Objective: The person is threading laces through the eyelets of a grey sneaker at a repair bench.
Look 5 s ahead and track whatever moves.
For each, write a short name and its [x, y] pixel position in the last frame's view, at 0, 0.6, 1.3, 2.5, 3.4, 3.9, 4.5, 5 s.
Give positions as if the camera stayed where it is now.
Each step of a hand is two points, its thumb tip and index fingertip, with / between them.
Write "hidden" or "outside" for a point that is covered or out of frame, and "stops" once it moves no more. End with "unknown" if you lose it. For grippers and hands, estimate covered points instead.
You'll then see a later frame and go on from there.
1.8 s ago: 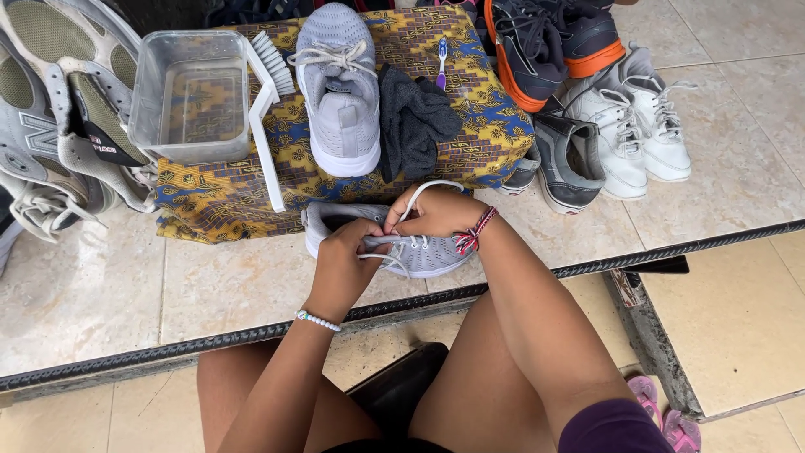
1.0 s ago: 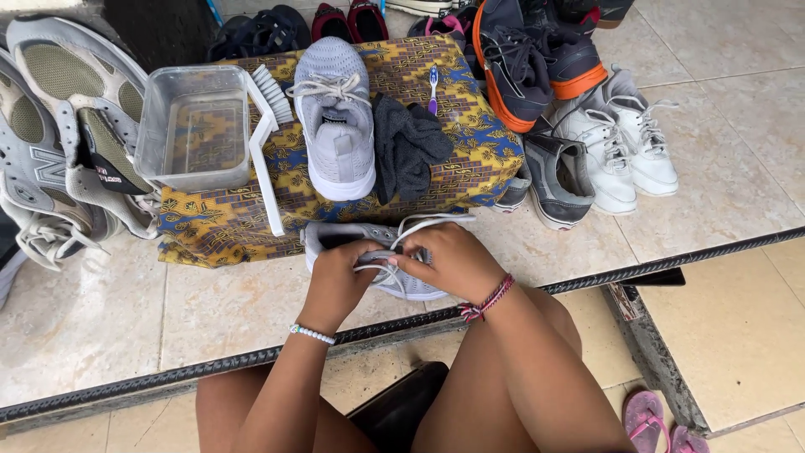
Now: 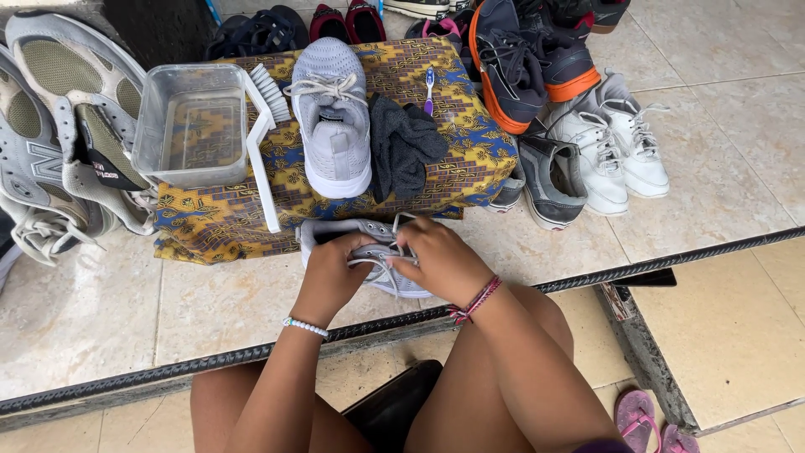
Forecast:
white shoelace: [390, 259] [393, 232] [398, 248] [383, 248] [382, 282] [388, 267] [392, 246] [397, 249]
left hand: [374, 262]/[382, 240] [373, 251]/[376, 238] [388, 215]/[400, 245] [368, 224]/[374, 217] [366, 210]/[373, 221] [373, 224]/[379, 221] [357, 273]/[354, 252] [363, 269]/[366, 249]
right hand: [395, 257]/[402, 248] [424, 215]/[421, 228] [423, 228]/[416, 235] [403, 230]/[388, 235] [380, 246]/[386, 261] [383, 237]/[392, 216] [421, 209]/[404, 215] [411, 228]/[390, 214]

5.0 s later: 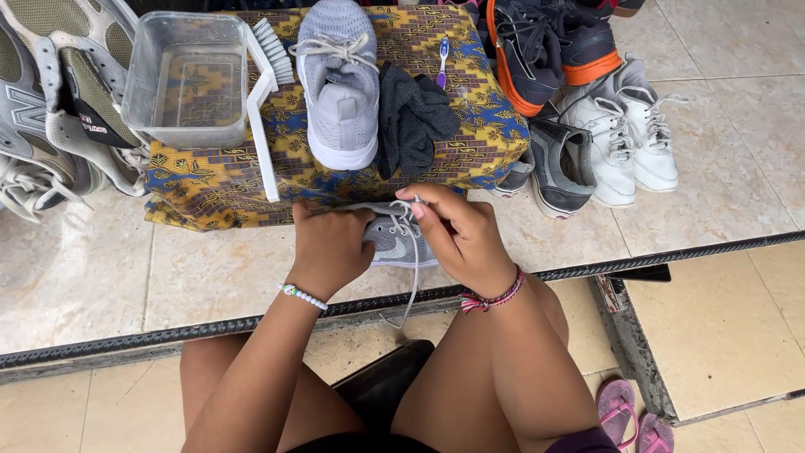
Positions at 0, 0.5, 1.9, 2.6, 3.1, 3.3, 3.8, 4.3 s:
white shoelace: [406, 226] [403, 229] [409, 216] [389, 240] stops
left hand: [365, 246]/[368, 225] [375, 243]/[368, 227] [371, 241]/[371, 227] [390, 256]/[370, 223] [377, 242]/[373, 233] [377, 239]/[371, 233] [376, 235]/[373, 237] [376, 231]/[372, 236]
right hand: [422, 206]/[401, 190] [406, 237]/[397, 230] [422, 204]/[400, 184] [396, 210]/[393, 209] [392, 208]/[382, 210] [386, 217]/[380, 220] [383, 222]/[375, 224] [385, 223]/[376, 222]

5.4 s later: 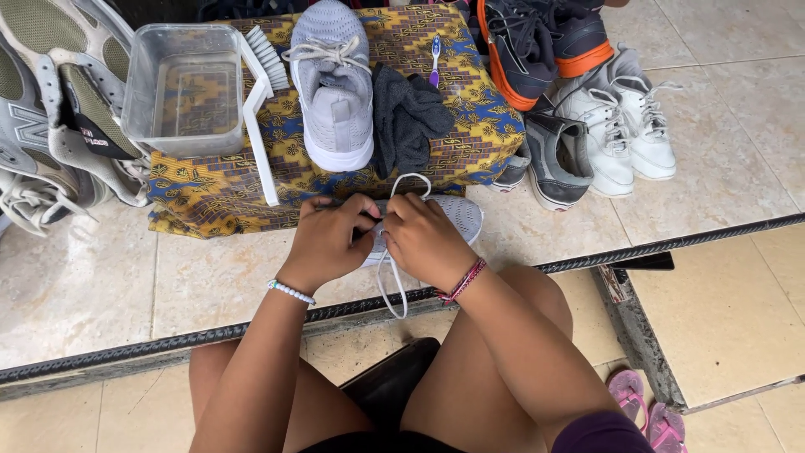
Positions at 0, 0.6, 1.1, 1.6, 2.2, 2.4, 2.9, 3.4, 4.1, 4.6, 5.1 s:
white shoelace: [390, 252] [391, 253] [402, 226] [381, 244] [368, 254] [346, 241] [393, 236] [397, 251] [411, 239] [390, 241] [389, 254]
left hand: [368, 238]/[374, 219] [365, 231]/[373, 228] [397, 261]/[398, 264] [394, 257]/[388, 221] [344, 210]/[352, 198] [329, 192]/[331, 184] [364, 196]/[371, 193] [368, 221]/[380, 208] [360, 208]/[372, 191] [363, 205]/[368, 201] [365, 197]/[370, 188]
right hand: [390, 235]/[394, 237] [403, 248]/[407, 258] [419, 207]/[417, 201] [409, 217]/[399, 223] [397, 252]/[399, 245] [384, 245]/[354, 246] [402, 243]/[390, 248] [417, 197]/[406, 218] [456, 196]/[446, 233] [409, 219]/[390, 203] [386, 214]/[391, 225]

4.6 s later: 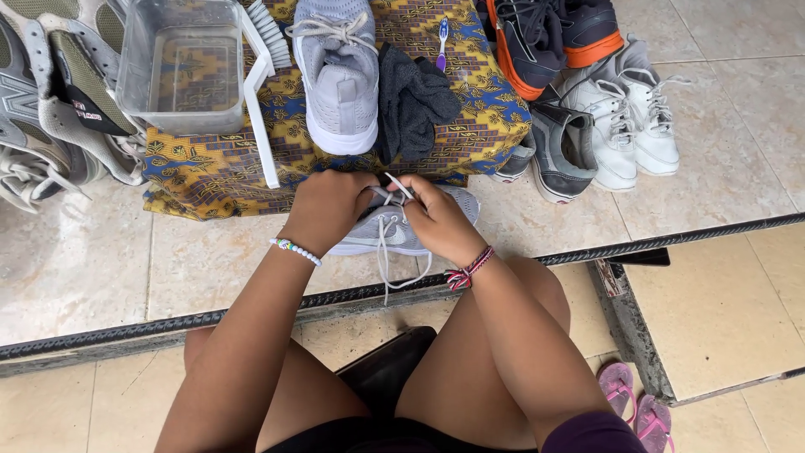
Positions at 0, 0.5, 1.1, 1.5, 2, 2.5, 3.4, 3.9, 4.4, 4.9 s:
white shoelace: [392, 226] [391, 240] [389, 249] [391, 227] [393, 254] [392, 258] [392, 263] [394, 232] [397, 233] [399, 209]
left hand: [366, 189]/[371, 185] [367, 181]/[373, 173] [364, 178]/[368, 171] [363, 178]/[362, 178] [366, 183]/[372, 183] [366, 184]/[375, 186] [365, 180]/[372, 184] [371, 185]/[373, 184] [364, 174]/[367, 175] [334, 203]/[351, 185]
right hand: [412, 205]/[394, 188] [389, 199]/[393, 211] [382, 188]/[384, 199] [382, 179]/[387, 187] [381, 202]/[387, 213] [379, 205]/[385, 217] [380, 199]/[385, 212] [382, 199]/[390, 208] [374, 187]/[371, 180] [435, 181]/[419, 179]

